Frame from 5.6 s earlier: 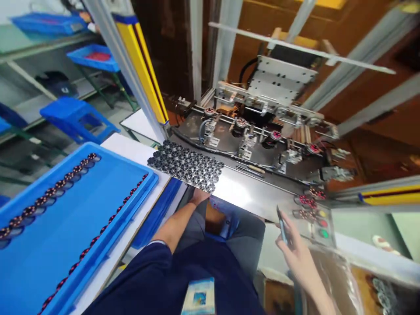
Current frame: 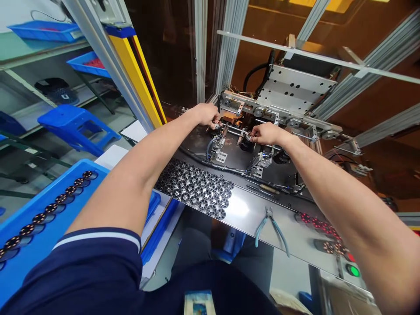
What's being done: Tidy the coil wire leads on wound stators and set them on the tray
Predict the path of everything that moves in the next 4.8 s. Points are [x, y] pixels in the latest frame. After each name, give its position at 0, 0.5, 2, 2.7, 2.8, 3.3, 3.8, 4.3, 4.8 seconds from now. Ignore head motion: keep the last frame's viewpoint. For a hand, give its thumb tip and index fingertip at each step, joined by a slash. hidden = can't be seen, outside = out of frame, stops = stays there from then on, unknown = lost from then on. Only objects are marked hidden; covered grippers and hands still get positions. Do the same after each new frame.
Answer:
copper-wire wound stator: [252, 137] [252, 134] [316, 238] stops
copper-wire wound stator: [215, 121] [215, 119] [303, 232] stops
unwound silver and black stator: hidden hidden [212, 214] [288, 296] outside [332, 174] [293, 147] [291, 150] [292, 152]
unwound silver and black stator: hidden hidden [249, 239] [301, 287] [326, 304] [387, 181] [332, 161] [327, 163] [340, 172]
left hand: [212, 127]/[215, 123] [214, 126]/[215, 125] [220, 216]/[216, 206] [282, 307]/[275, 250] outside/[314, 282] [326, 185]/[336, 168] [285, 151]/[292, 146] [286, 158]/[290, 149] [260, 179]/[263, 167]
right hand: [249, 142]/[251, 137] [247, 140]/[252, 136] [237, 239]/[237, 228] [286, 312]/[323, 294] outside/[360, 314] [382, 193]/[387, 169] [337, 146]/[336, 154] [329, 148]/[332, 158] [293, 241]/[289, 230]

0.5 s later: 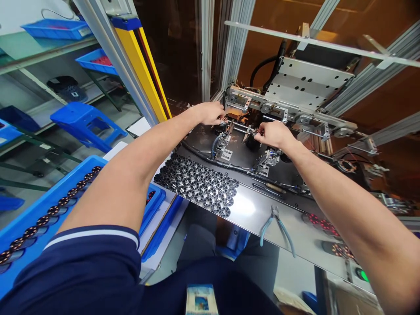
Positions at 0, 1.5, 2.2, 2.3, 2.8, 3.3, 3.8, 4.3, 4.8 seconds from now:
copper-wire wound stator: [259, 132] [324, 241] stops
copper-wire wound stator: [220, 116] [311, 234] stops
unwound silver and black stator: hidden [217, 212] [299, 302] outside [348, 175] [302, 145] [300, 149] stops
unwound silver and black stator: hidden [254, 239] [311, 292] [339, 312] [412, 185] [345, 161] [339, 163] [355, 173] [355, 173]
left hand: [220, 123]/[221, 122] [225, 215]/[221, 205] [291, 312]/[285, 253] outside/[328, 289] [340, 186]/[352, 168] [294, 149]/[301, 144] [294, 157]/[299, 148] [268, 179]/[271, 166] [223, 209]/[223, 210]
right hand: [253, 137]/[259, 134] [242, 238]/[242, 227] outside/[337, 302] outside [405, 197]/[412, 171] [351, 145]/[350, 153] [342, 148]/[344, 158] [301, 243]/[298, 232] [224, 211]/[231, 211]

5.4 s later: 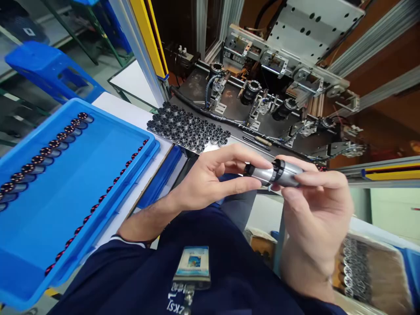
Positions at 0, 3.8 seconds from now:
unwound silver and black stator: [261, 173] [217, 68]
unwound silver and black stator: [287, 173] [255, 86]
left hand: [261, 197]/[273, 171] [271, 84]/[269, 72]
right hand: [274, 188]/[293, 178] [306, 107]/[314, 99]

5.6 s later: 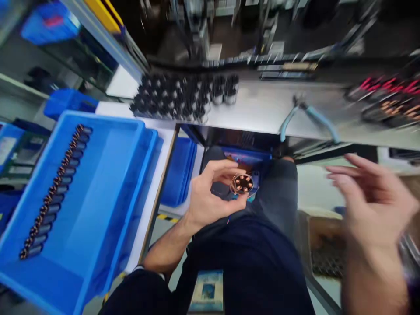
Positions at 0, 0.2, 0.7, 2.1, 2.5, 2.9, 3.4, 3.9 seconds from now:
copper-wire wound stator: [242, 184] [254, 196] [280, 187] [266, 186] [265, 191] [268, 201] [266, 199] [264, 202]
left hand: [246, 195]/[237, 167] [249, 201]/[250, 178] [246, 186]/[245, 187] [278, 189]/[267, 177] [267, 186]/[265, 180] [271, 194]/[266, 189] [266, 199]/[265, 193] [267, 198]/[267, 190]

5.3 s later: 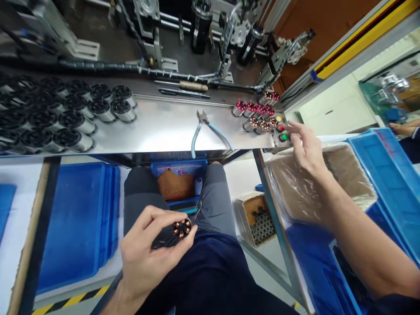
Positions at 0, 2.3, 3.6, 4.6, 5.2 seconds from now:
copper-wire wound stator: [182, 228] [172, 127] [172, 128] [183, 135] [181, 135]
left hand: [186, 219]/[185, 217] [179, 125]/[178, 121] [178, 128]/[177, 121] [180, 133]/[181, 131] [176, 132]/[179, 130]

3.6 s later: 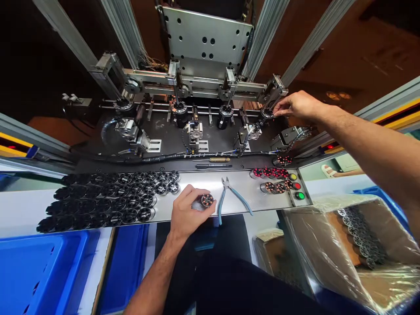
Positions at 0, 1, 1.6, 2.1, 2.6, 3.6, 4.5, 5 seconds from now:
copper-wire wound stator: [206, 200] [212, 201] [211, 202] [211, 202] [211, 200] [215, 201] [215, 202] hidden

